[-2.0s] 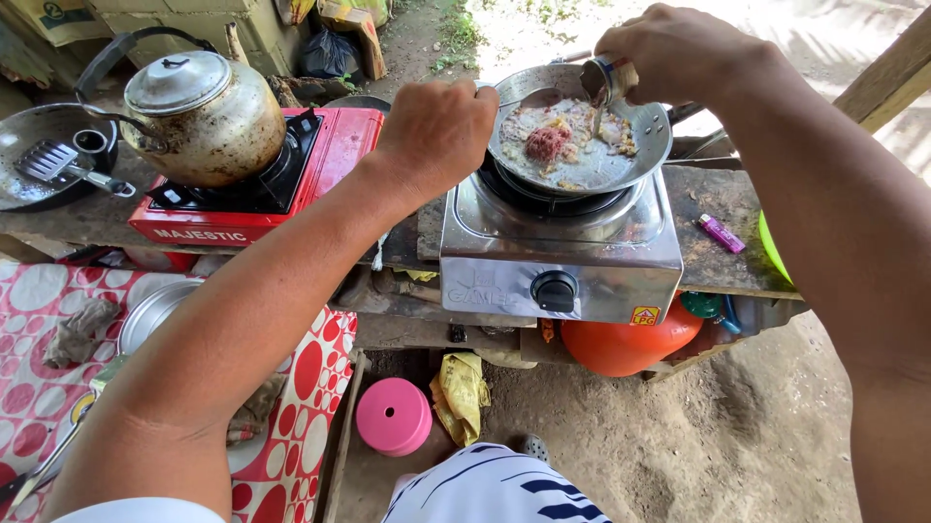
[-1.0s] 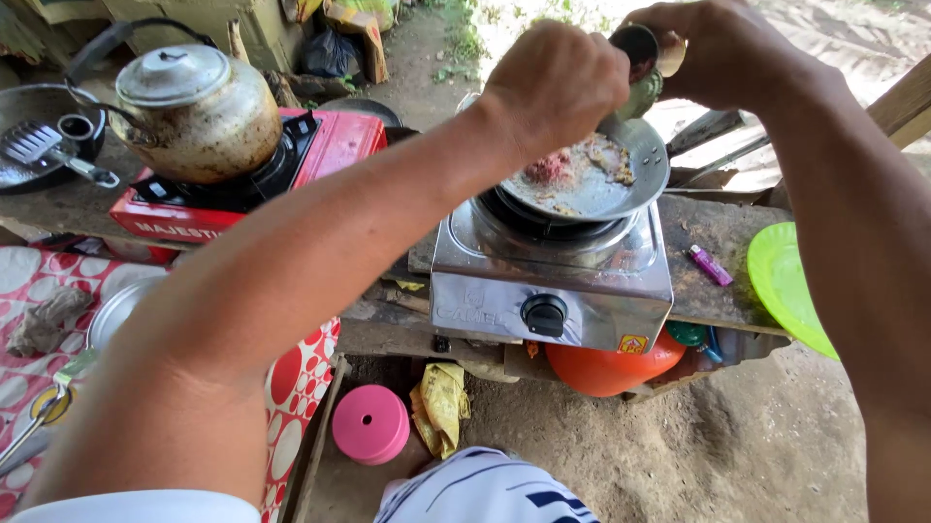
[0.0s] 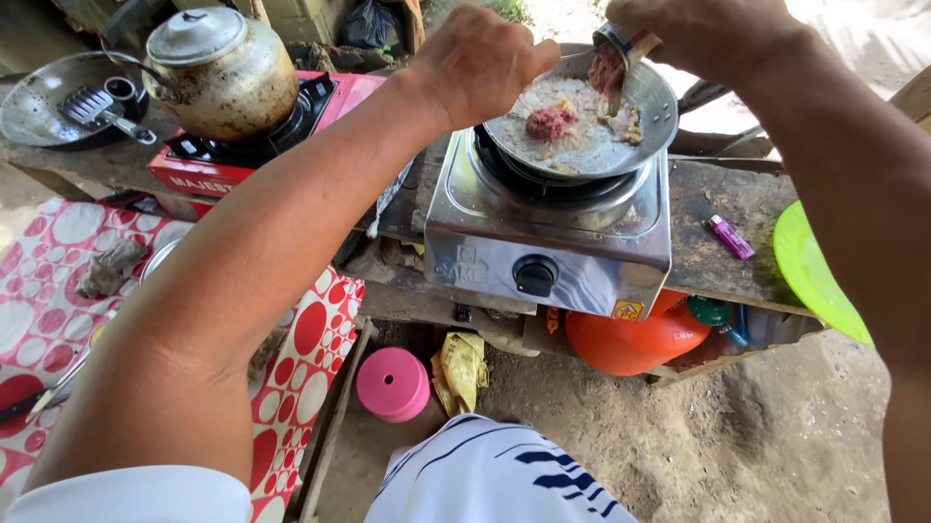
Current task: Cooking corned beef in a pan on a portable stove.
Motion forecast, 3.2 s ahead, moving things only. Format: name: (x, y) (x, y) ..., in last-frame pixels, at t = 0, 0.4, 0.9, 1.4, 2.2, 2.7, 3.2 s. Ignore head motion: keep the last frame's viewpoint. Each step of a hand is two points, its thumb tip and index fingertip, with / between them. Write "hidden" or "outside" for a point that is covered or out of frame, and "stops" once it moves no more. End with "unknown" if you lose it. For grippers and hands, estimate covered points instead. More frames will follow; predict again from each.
open corned beef can: (623, 44) (614, 80) (638, 47) (728, 161) (822, 406) (817, 412) (789, 393)
metal spoon: (570, 55) (527, 134) (507, 90) (594, 190) outside outside (869, 500)
left hand: (516, 58)/(527, 63) (489, 126)/(485, 131) (472, 109)/(462, 101) (465, 103)/(467, 117) outside outside outside
right hand: (625, 38)/(625, 33) (628, 74)/(613, 61) (635, 88)/(643, 46) (716, 164)/(725, 145) (830, 458)/(793, 398) (796, 452)/(806, 375) (767, 408)/(818, 366)

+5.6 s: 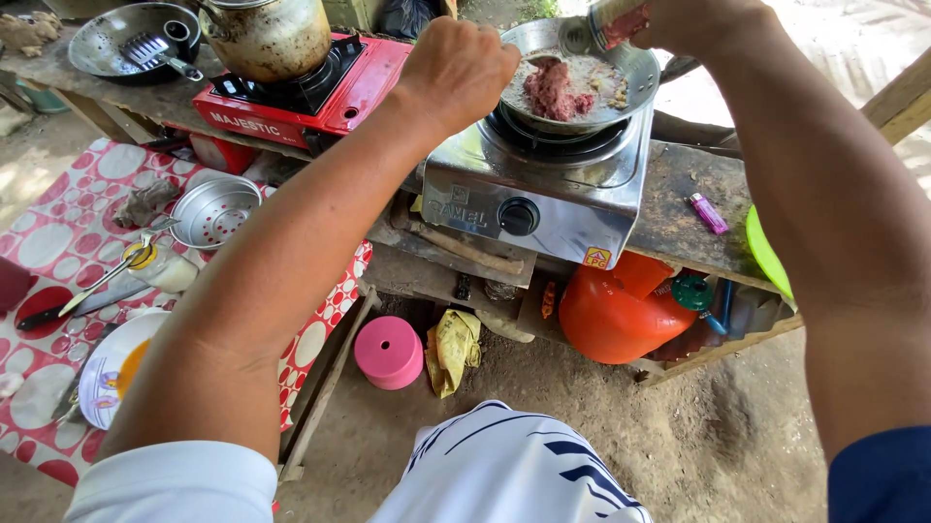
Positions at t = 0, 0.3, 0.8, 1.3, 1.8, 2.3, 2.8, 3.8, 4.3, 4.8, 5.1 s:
open corned beef can: (617, 22) (708, 15) (769, 223) (744, 385) (682, 396) (658, 391) (669, 384) (706, 423) (694, 382) (733, 394) (730, 374)
metal spoon: (529, 60) (523, 42) (669, 129) (734, 433) (646, 431) (652, 503) (663, 503) (694, 517) hidden hidden hidden
left hand: (493, 62)/(489, 72) (494, 53)/(485, 53) (590, 155)/(577, 196) (676, 426)/(630, 439) (613, 420)/(570, 435) (615, 517)/(592, 514) outside/(598, 521) outside (659, 522)/(620, 511) (678, 464)/(636, 448) outside/(648, 518)
right hand: (627, 50)/(642, 12) (666, 24)/(684, 10) (818, 237)/(751, 229) (792, 398)/(741, 353) (725, 429)/(711, 380) (702, 397)/(647, 375) (709, 393)/(655, 345) (756, 434)/(694, 381) (770, 378)/(695, 351) (764, 351)/(682, 319) (780, 337)/(713, 350)

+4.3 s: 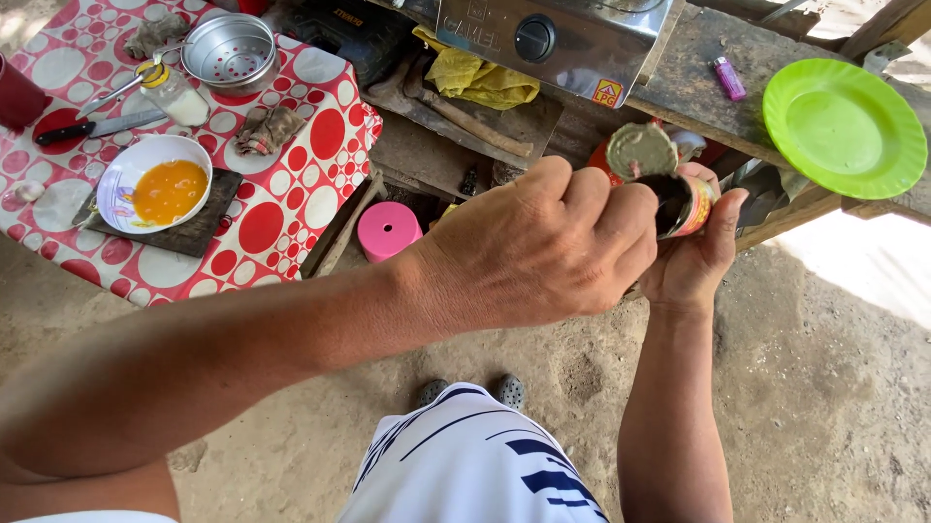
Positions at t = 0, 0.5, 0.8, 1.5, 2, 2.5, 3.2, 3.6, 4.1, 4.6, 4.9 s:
open corned beef can: (678, 205) (712, 221) (714, 204) (732, 217) (693, 184) (697, 193) (630, 170) (655, 132) (711, 46) (708, 45) (699, 56)
metal spoon: hidden hidden hidden (693, 257) (625, 215) (620, 208) (534, 193) (540, 135) outside outside outside
left hand: (619, 233)/(586, 224) (646, 218)/(611, 202) (643, 278)/(610, 261) (664, 302)/(652, 295) (603, 227)/(600, 253) (605, 209)/(603, 235) (511, 197)/(509, 234) (498, 149)/(492, 184) outside outside outside
right hand: (750, 194)/(685, 176) (750, 171)/(678, 152) (769, 162)/(703, 182) (781, 179)/(702, 192) (761, 167)/(711, 157) (718, 183)/(690, 148) (684, 145)/(642, 145) (720, 114)/(656, 118) (771, 57)/(710, 50) (767, 52)/(712, 48) (755, 64)/(703, 57)

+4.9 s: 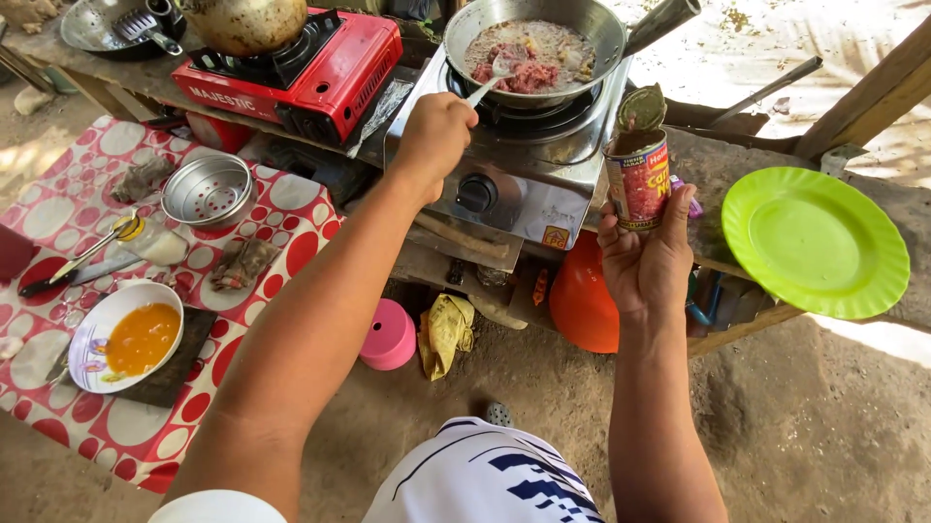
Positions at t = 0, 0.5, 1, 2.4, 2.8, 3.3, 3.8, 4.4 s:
open corned beef can: (639, 180) (583, 262) (572, 364) (603, 348) (580, 356) (592, 354) (551, 323) (572, 242)
metal spoon: (484, 87) (474, 268) (472, 424) (538, 419) (515, 446) (493, 408) (434, 350) (410, 101)
left hand: (464, 102)/(466, 115) (435, 288)/(416, 302) (447, 460)/(429, 466) (500, 438)/(495, 439) (500, 464)/(481, 465) (450, 415)/(453, 448) (389, 363)/(388, 395) (384, 117)/(386, 131)
right hand: (695, 189)/(643, 179) (645, 263)/(572, 247) (605, 335)/(563, 323) (641, 301)/(600, 298) (617, 314)/(582, 322) (635, 331)/(601, 334) (590, 313)/(557, 315) (614, 247)/(556, 229)

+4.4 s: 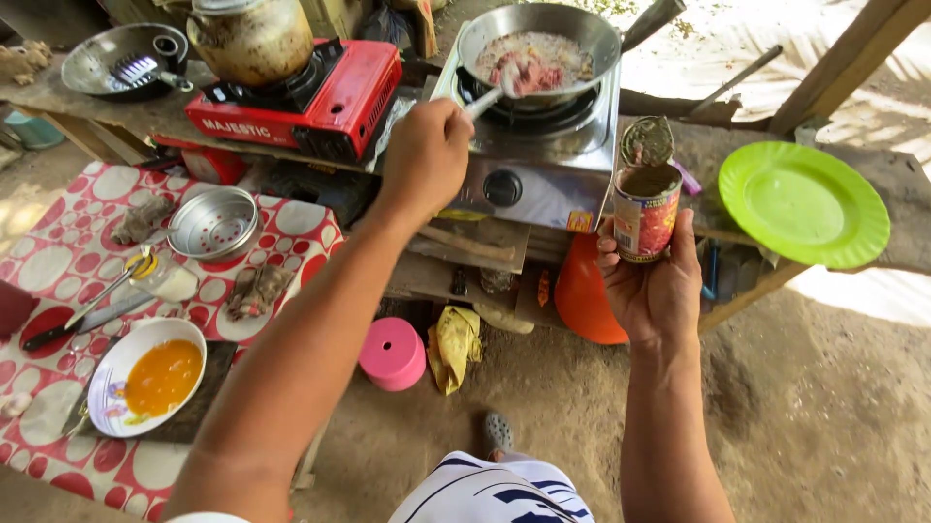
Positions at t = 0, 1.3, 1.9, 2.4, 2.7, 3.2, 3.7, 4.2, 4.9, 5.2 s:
open corned beef can: (646, 212) (636, 140) (600, 156) (646, 163) (666, 159) (624, 176) (514, 178) (329, 277) (232, 293) (239, 288)
metal spoon: (487, 99) (472, 57) (469, 63) (502, 48) (523, 38) (472, 62) (461, 80) (279, 210) (156, 283) (162, 282)
left hand: (464, 116)/(463, 129) (446, 34)/(431, 49) (444, 46)/(439, 40) (492, 25)/(473, 20) outside (460, 72)/(449, 79) (435, 110)/(438, 122) (259, 254)/(267, 257) (153, 314)/(164, 313) (160, 310)/(169, 308)
right hand: (688, 211)/(628, 202) (657, 154)/(620, 152) (608, 163)/(598, 142) (650, 174)/(641, 153) (670, 170)/(662, 147) (601, 181)/(630, 149) (489, 194)/(517, 138) (315, 286)/(321, 252) (222, 307)/(229, 278) (232, 308)/(241, 271)

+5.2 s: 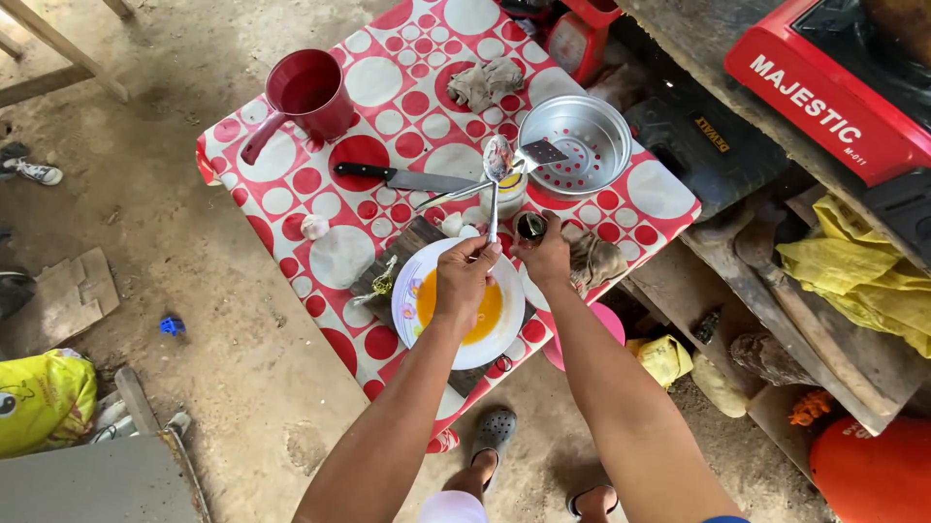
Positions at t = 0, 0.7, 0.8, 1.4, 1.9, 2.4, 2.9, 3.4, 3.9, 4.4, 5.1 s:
open corned beef can: (531, 230) (513, 216) (513, 216) (513, 216) (513, 216) (513, 216) (513, 216) (513, 216) (513, 216) (513, 216) hidden
metal spoon: (495, 195) (528, 206) (532, 206) (547, 211) (560, 185) (555, 176) (547, 171) (577, 149) (577, 149) (577, 149) hidden
metal slotted spatula: (492, 180) (492, 180) (492, 180) (482, 156) (482, 153) (480, 148) (479, 150) (545, 176) outside outside outside
brown patterned rag: (595, 260) (595, 260) (595, 260) (595, 260) (595, 260) (595, 260) (595, 260) (551, 272) outside outside outside
left hand: (498, 243)/(501, 241) (521, 260)/(529, 262) (521, 258)/(525, 258) (438, 186)/(431, 148) (435, 177)/(440, 148) (437, 176)/(443, 152) (440, 182)/(440, 165) (523, 208)/(519, 206) outside outside outside
right hand: (513, 247)/(544, 213) (520, 245)/(513, 247) (523, 243)/(515, 244) (544, 244)/(537, 248) (556, 215)/(553, 219) (544, 213)/(546, 207) (538, 206)/(552, 188) (543, 289)/(550, 276) outside outside outside

